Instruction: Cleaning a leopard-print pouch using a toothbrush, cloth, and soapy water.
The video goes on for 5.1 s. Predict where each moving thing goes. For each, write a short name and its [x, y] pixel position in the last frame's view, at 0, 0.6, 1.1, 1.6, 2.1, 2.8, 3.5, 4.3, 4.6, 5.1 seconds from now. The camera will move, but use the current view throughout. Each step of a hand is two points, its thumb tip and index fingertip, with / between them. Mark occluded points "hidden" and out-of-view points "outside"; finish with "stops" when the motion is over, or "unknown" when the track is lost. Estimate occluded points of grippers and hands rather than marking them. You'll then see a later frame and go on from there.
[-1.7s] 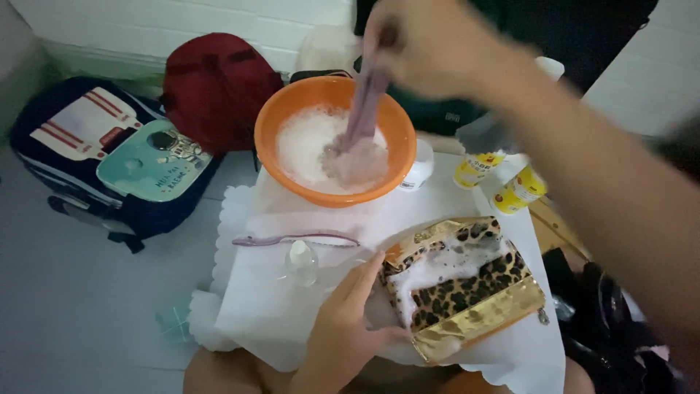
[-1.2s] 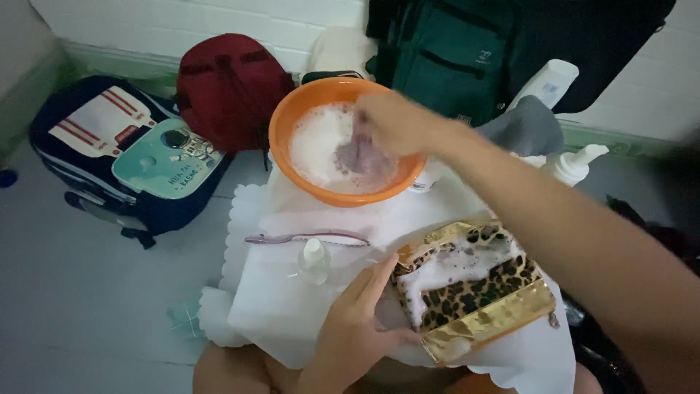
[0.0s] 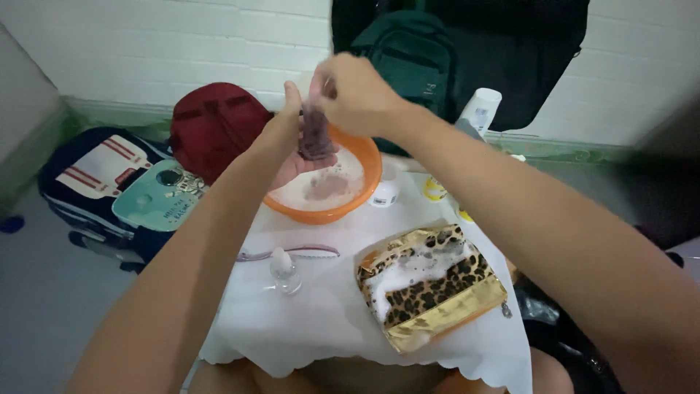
purple and grey cloth: [315, 131] [298, 137] [329, 124] [321, 128] hidden hidden hidden hidden hidden hidden
left hand: [290, 80]/[322, 121] [309, 128]/[313, 132] [347, 117]/[341, 130] [341, 114]/[337, 132] [327, 89]/[324, 116] [317, 86]/[316, 117] [317, 115]/[321, 127] [325, 91]/[321, 115] [322, 50]/[323, 64] [319, 110]/[304, 119]
right hand: [323, 101]/[320, 100] [556, 219]/[553, 202] [543, 305]/[553, 299] [530, 307]/[537, 304] [529, 306]/[534, 305] [531, 307]/[535, 306] [530, 308]/[534, 310] [531, 310]/[534, 311] [534, 310]/[536, 311] [537, 308]/[540, 309]

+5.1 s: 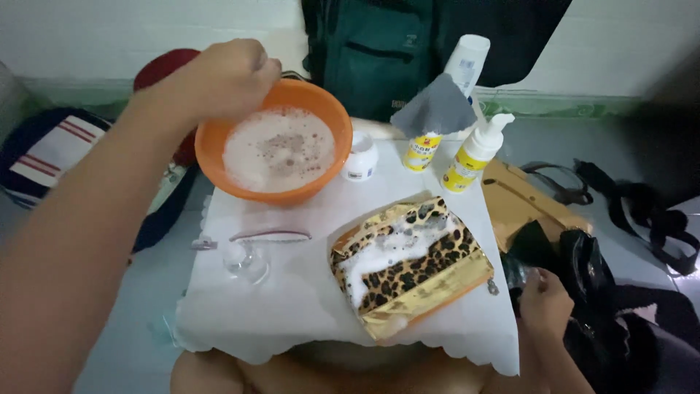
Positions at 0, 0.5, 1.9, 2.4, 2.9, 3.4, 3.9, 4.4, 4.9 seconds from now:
purple and grey cloth: hidden [368, 267] [408, 319] [418, 334] [430, 352] [402, 324] [380, 308] [378, 322] [393, 319]
left hand: [272, 65]/[259, 78] [368, 279]/[386, 243] [373, 343]/[366, 273] [365, 335]/[363, 321] [391, 368]/[386, 363] [355, 314]/[357, 307] [360, 322]/[382, 319] [376, 350]/[373, 296] [376, 356]/[358, 279]
right hand: [535, 274]/[537, 274] [553, 293]/[551, 279] [454, 295]/[445, 279] [448, 316]/[452, 312] [487, 309]/[472, 312] [464, 308]/[465, 310] [384, 338]/[381, 315] [409, 337]/[406, 287] [401, 365]/[400, 309]

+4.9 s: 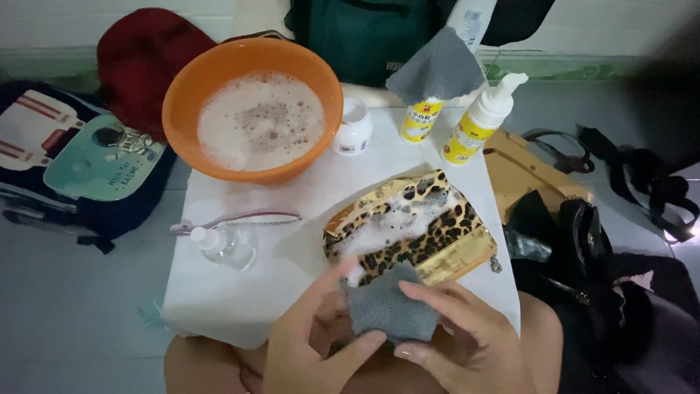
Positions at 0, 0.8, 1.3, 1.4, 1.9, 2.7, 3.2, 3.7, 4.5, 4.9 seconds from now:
purple and grey cloth: [392, 306] [408, 315] [503, 217] [492, 193] [444, 189] [421, 198] [385, 205] [376, 225] [368, 251] [371, 270]
leopard-print pouch with gold trim: [408, 233] [408, 233] [408, 233] [408, 233] [394, 244] [396, 244] [398, 244] [405, 246] [408, 252] [411, 251]
left hand: [374, 347]/[353, 264] [404, 336]/[400, 313] [381, 321]/[337, 265] [378, 332]/[314, 246] [386, 346]/[324, 243] [392, 338]/[324, 242] [382, 332]/[321, 240] [392, 306]/[328, 237] [393, 297]/[315, 244] [397, 289]/[319, 242]
right hand: [401, 353]/[399, 294] [418, 351]/[407, 321] [505, 227]/[514, 202] [492, 204]/[499, 184] [443, 212]/[444, 196] [425, 227]/[422, 208] [402, 227]/[395, 211] [394, 246]/[385, 235] [385, 268]/[370, 254] [388, 276]/[372, 269]

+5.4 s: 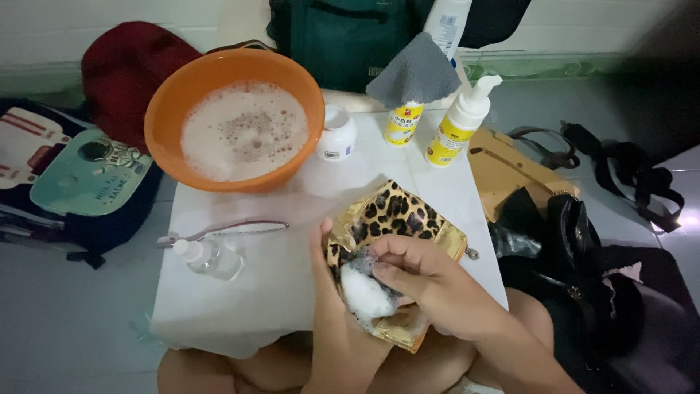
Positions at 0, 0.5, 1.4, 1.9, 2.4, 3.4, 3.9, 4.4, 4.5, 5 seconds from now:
purple and grey cloth: [369, 282] [380, 289] [418, 248] [394, 222] [252, 116] [254, 91] [271, 127] [250, 111] [264, 134] [265, 136]
leopard-print pouch with gold trim: [394, 255] [396, 258] [377, 257] [373, 252] stops
left hand: [416, 305]/[330, 223] [429, 313]/[339, 217] [402, 298]/[329, 220] [325, 345]/[301, 274] [144, 267]/[134, 231] [260, 109]/[260, 88] [254, 128]/[258, 123] [218, 89]/[223, 71] [235, 129]/[240, 104] [237, 142]/[254, 134]
right hand: [382, 274]/[366, 266] [394, 274]/[378, 265] [443, 238]/[419, 219] [413, 215]/[402, 196] [246, 111]/[256, 106] [239, 39]/[237, 35] [281, 120]/[285, 113] [237, 78]/[257, 66] [265, 113]/[270, 107] [264, 103]/[261, 105]

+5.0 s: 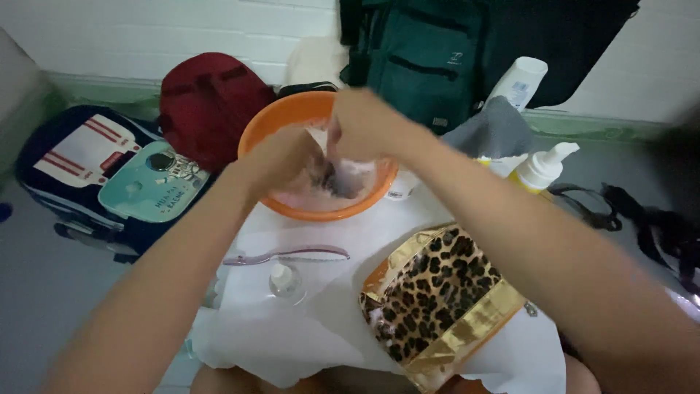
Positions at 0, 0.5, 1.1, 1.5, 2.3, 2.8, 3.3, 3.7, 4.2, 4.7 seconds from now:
purple and grey cloth: [334, 175] [320, 104] [323, 161] [318, 107] [307, 137] [328, 135] [332, 130] [335, 126] [339, 121] [336, 107]
left hand: [304, 177]/[319, 170] [293, 177]/[307, 141] [308, 182]/[320, 149] [326, 141]/[336, 133] [330, 137]/[323, 140] [329, 138]/[329, 153] [331, 117]/[324, 126] [349, 94]/[340, 118] [346, 133]/[336, 121] [341, 113]/[347, 119]
right hand: [343, 148]/[338, 149] [334, 63]/[331, 60] [332, 141]/[329, 138] [332, 43]/[330, 56] [406, 152]/[392, 139] [580, 261]/[574, 251] [617, 315]/[615, 311] [584, 316]/[589, 310] [574, 317]/[585, 309] [568, 316]/[578, 310]

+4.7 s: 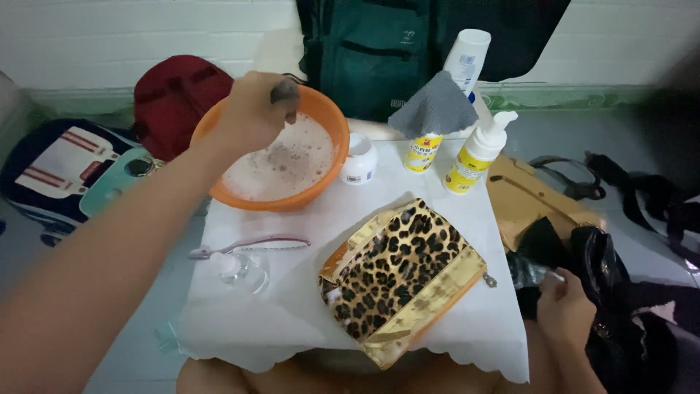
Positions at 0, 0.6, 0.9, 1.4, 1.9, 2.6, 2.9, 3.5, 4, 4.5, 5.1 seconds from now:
purple and grey cloth: [284, 94] [280, 94] [284, 102] [292, 114] [279, 106] [274, 91] [277, 87] [285, 96] [267, 97] hidden hidden
left hand: [290, 100]/[298, 105] [290, 92]/[297, 112] [289, 94]/[293, 108] [291, 93]/[292, 127] [295, 107]/[297, 107] [285, 88]/[291, 110] [285, 78]/[287, 109] [283, 86]/[287, 95] [282, 102]/[291, 102] [282, 87]/[280, 96] [273, 78]/[260, 107]

